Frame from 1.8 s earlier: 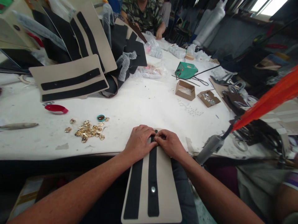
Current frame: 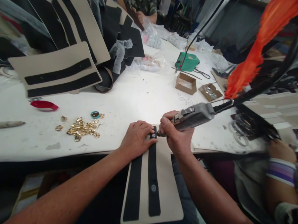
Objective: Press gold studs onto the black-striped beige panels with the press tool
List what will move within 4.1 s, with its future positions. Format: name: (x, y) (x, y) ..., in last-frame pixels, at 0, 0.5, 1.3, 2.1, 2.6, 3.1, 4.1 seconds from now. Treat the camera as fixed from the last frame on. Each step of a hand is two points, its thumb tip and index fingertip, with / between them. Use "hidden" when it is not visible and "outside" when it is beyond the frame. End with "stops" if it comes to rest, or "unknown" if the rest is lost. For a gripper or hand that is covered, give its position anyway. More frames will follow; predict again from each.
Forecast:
black-striped beige panel with black reverse: (151, 179) (152, 178) (152, 178) (153, 170) (153, 171) (160, 124) (150, 143)
gray press tool with orange strap: (191, 118) (185, 118) (179, 119) (212, 123) (215, 150) stops
left hand: (158, 140)/(154, 135) (158, 140)/(156, 133) (154, 137)/(154, 136) (156, 140)/(157, 132) (156, 140)/(157, 132) (130, 120)/(148, 119) (152, 135)/(147, 138)
right hand: (161, 118)/(165, 120) (157, 118)/(160, 124) (152, 124)/(158, 126) (182, 127)/(182, 124) (198, 158)/(217, 147) (183, 138)/(176, 138) (159, 156)/(157, 153)

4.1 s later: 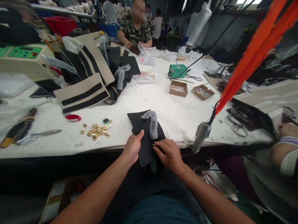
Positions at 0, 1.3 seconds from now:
left hand: (146, 129)/(145, 134) (148, 148)/(150, 141)
right hand: (155, 147)/(154, 144) (162, 126)/(161, 119)

